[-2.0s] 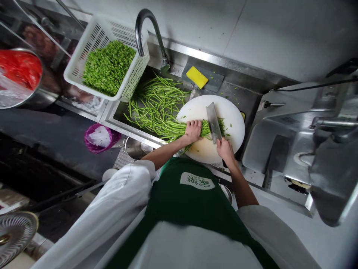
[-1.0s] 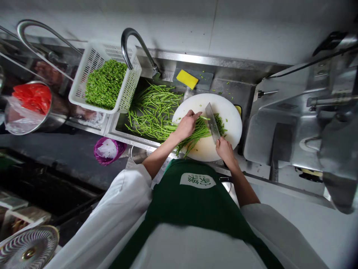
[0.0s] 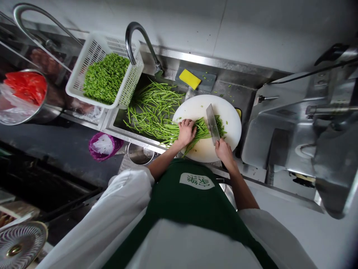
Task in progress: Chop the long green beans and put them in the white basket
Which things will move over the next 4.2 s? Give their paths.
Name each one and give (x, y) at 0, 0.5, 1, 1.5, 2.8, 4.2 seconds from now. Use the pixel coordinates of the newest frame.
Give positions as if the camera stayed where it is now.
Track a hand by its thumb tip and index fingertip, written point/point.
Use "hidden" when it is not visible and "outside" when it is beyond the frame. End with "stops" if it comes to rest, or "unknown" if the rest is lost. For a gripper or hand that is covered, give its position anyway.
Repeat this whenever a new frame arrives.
steel cleaver: (213, 125) (213, 125) (213, 125) (208, 124) (203, 123) (199, 122)
bunch of long green beans: (191, 132) (192, 132) (192, 131) (189, 131) (184, 132) (183, 133)
left hand: (196, 127)/(196, 124) (195, 127)/(198, 127) (202, 133)/(196, 119) (198, 140)/(196, 122) (195, 141)/(192, 121) (194, 141)/(192, 126)
right hand: (217, 143)/(217, 144) (217, 143)/(217, 143) (218, 143)/(217, 144) (215, 144)/(216, 145) (208, 144)/(210, 144) (206, 142)/(208, 143)

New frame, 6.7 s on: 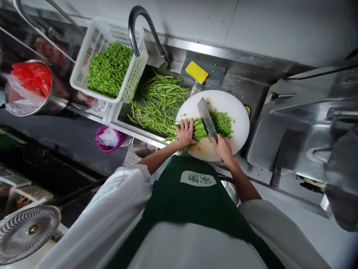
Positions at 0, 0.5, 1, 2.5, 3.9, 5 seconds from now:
steel cleaver: (208, 120) (206, 129) (205, 122) (205, 120) (203, 124) (198, 121)
right hand: (213, 139)/(214, 139) (214, 151)/(216, 151) (213, 144)/(214, 144) (213, 141)/(214, 142) (212, 144)/(214, 144) (206, 138)/(208, 138)

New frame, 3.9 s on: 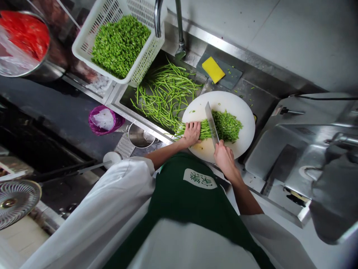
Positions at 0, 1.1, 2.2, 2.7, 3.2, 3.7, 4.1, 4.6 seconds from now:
steel cleaver: (212, 124) (207, 120) (205, 124) (211, 124) (207, 122) (207, 124) (202, 121) (203, 125)
right hand: (217, 145)/(218, 145) (212, 139)/(213, 139) (210, 144)/(210, 145) (216, 143)/(218, 143) (211, 141)/(213, 142) (213, 144)/(215, 146) (208, 139)/(210, 140) (209, 144)/(210, 145)

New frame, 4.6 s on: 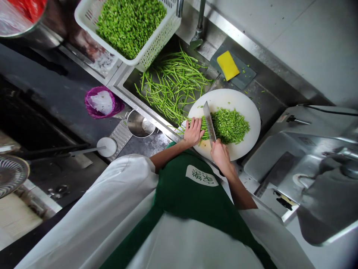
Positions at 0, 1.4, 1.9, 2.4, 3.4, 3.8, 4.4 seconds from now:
steel cleaver: (209, 122) (214, 119) (213, 116) (216, 119) (212, 123) (209, 118) (210, 122)
bunch of long green beans: (194, 129) (198, 128) (200, 127) (201, 127) (197, 128) stops
left hand: (204, 130)/(201, 118) (209, 130)/(206, 118) (205, 114)/(202, 113) (202, 124)/(201, 115) (206, 130)/(204, 119) (207, 130)/(205, 119) (205, 127)/(204, 126)
right hand: (213, 142)/(214, 143) (216, 139)/(217, 139) (216, 136)/(217, 136) (219, 139)/(219, 139) (216, 142)/(217, 144) (213, 137)/(214, 137) (215, 142)/(217, 142)

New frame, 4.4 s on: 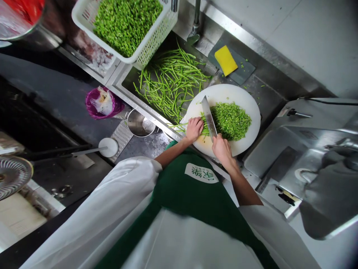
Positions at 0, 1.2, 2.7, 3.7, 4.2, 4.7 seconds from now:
steel cleaver: (209, 118) (211, 117) (206, 114) (205, 118) (205, 117) (214, 128)
left hand: (204, 124)/(204, 123) (208, 124)/(207, 122) (205, 133)/(201, 129) (202, 127)/(203, 126) (200, 139)/(199, 132) (207, 137)/(206, 133)
right hand: (215, 138)/(216, 139) (215, 137)/(216, 138) (210, 134)/(211, 135) (208, 138)/(209, 138) (207, 132)/(206, 138) (214, 139)/(211, 145)

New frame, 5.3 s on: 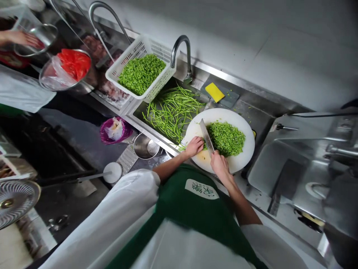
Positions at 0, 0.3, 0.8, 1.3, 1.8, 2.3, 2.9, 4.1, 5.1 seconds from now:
steel cleaver: (207, 137) (204, 134) (203, 134) (203, 132) (201, 133) (198, 134) (206, 138) (199, 136) (199, 139)
left hand: (204, 145)/(204, 146) (204, 146)/(205, 147) (203, 144)/(203, 146) (202, 144)/(202, 145) (200, 143)/(200, 145) (199, 146)/(199, 147) (202, 147)/(203, 147) (193, 148)/(195, 148) (195, 148)/(196, 148)
right hand: (213, 156)/(214, 156) (210, 152)/(211, 153) (207, 151)/(209, 153) (208, 149)/(209, 150) (206, 149)/(208, 150) (205, 151)/(207, 151) (212, 154)/(214, 155) (206, 152)/(207, 153) (207, 156)/(209, 156)

